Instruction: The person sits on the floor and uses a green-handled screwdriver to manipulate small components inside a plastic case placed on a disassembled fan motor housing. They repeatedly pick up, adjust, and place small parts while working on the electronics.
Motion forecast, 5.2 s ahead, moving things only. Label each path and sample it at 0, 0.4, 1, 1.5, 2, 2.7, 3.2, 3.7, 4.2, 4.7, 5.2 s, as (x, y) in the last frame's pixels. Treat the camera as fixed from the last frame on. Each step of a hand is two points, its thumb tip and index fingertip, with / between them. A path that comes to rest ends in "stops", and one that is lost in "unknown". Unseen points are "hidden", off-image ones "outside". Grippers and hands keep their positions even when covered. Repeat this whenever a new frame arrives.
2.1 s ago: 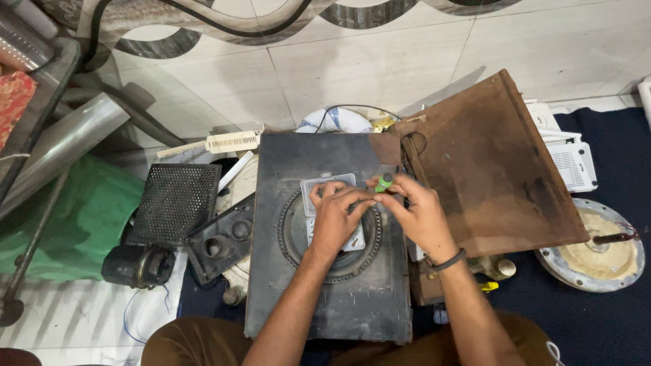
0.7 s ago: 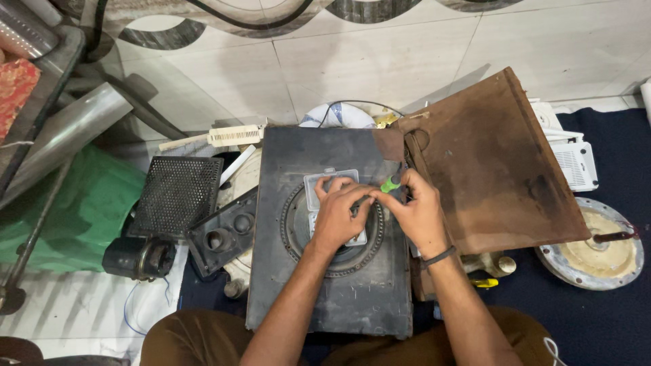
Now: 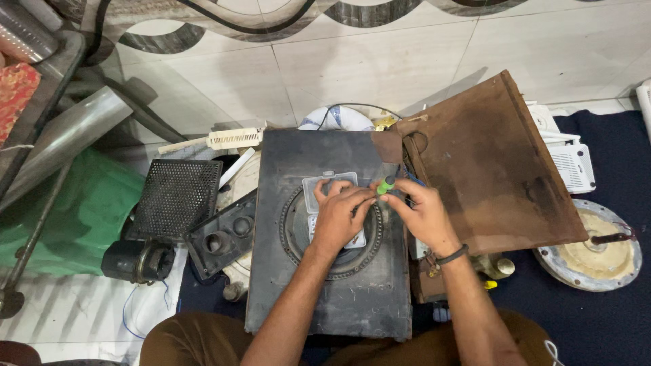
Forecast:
left hand: (374, 203)/(375, 196) (371, 203)/(374, 195) (376, 203)/(377, 198) (376, 201)/(376, 197) (374, 204)/(376, 196) (377, 204)/(377, 199) (371, 205)/(376, 198) (362, 194)/(368, 178) (377, 201)/(376, 193) stops
right hand: (384, 198)/(382, 185) (379, 197)/(392, 181) (380, 201)/(378, 187) (376, 198)/(387, 185) (381, 200)/(386, 188) (378, 200)/(387, 186) (371, 202)/(385, 194) (374, 198)/(386, 189) (371, 197)/(386, 181) (384, 198)/(391, 188) (380, 198)/(379, 183)

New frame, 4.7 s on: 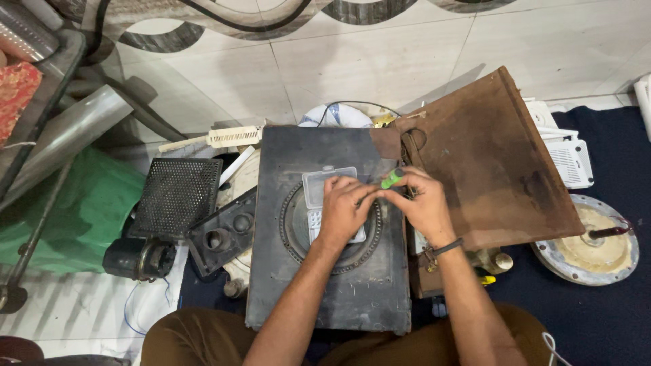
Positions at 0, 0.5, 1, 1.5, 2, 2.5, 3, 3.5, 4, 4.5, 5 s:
left hand: (378, 195)/(375, 189) (375, 195)/(376, 191) (376, 196)/(376, 190) (375, 195)/(374, 191) (375, 199)/(376, 186) (377, 197)/(369, 195) (374, 196)/(371, 191) (374, 198)/(370, 194) (373, 198)/(372, 193) (368, 208)/(375, 180) (370, 183)/(376, 163)
right hand: (382, 193)/(389, 184) (378, 194)/(377, 178) (378, 198)/(381, 172) (376, 195)/(385, 174) (372, 193)/(384, 184) (378, 197)/(372, 183) (371, 194)/(383, 187) (375, 196)/(376, 184) (378, 196)/(380, 175) (376, 193)/(372, 184) (377, 192)/(377, 182)

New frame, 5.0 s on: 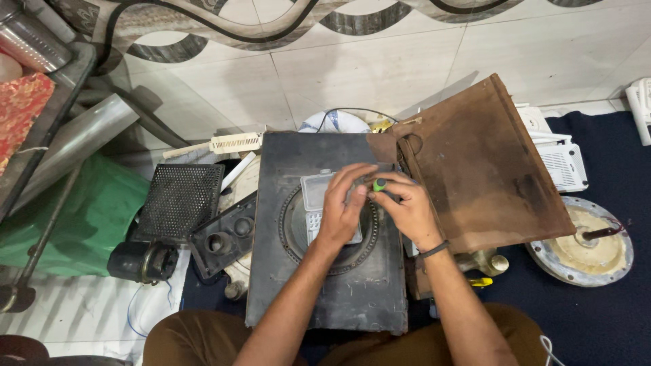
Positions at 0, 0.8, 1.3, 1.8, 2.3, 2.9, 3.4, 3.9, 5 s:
left hand: (366, 186)/(372, 168) (381, 192)/(383, 172) (389, 194)/(381, 174) (388, 195)/(384, 175) (381, 198)/(378, 182) (383, 196)/(380, 185) (383, 194)/(384, 175) (381, 194)/(387, 175) (379, 198)/(383, 175)

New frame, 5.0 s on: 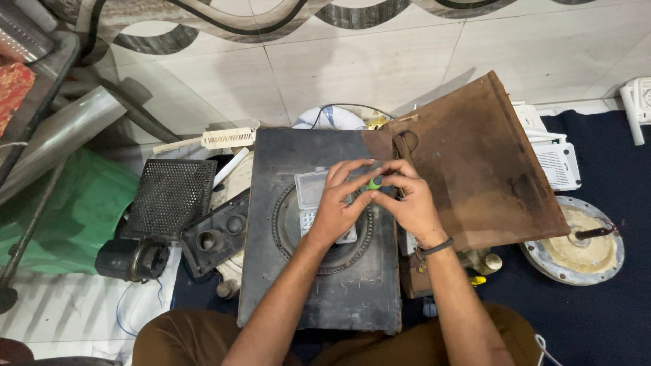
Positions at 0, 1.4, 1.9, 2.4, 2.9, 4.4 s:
green-handled screwdriver: (373, 184) (372, 182) (371, 184) (374, 180) (385, 182) (399, 187)
left hand: (374, 195)/(378, 171) (369, 192)/(376, 177) (369, 193)/(372, 174) (340, 200)/(342, 177) (296, 216)/(298, 195) (344, 238)/(332, 227)
right hand: (373, 196)/(379, 186) (370, 193)/(373, 183) (371, 197)/(376, 183) (369, 194)/(377, 178) (375, 198)/(373, 190) (387, 200)/(387, 195)

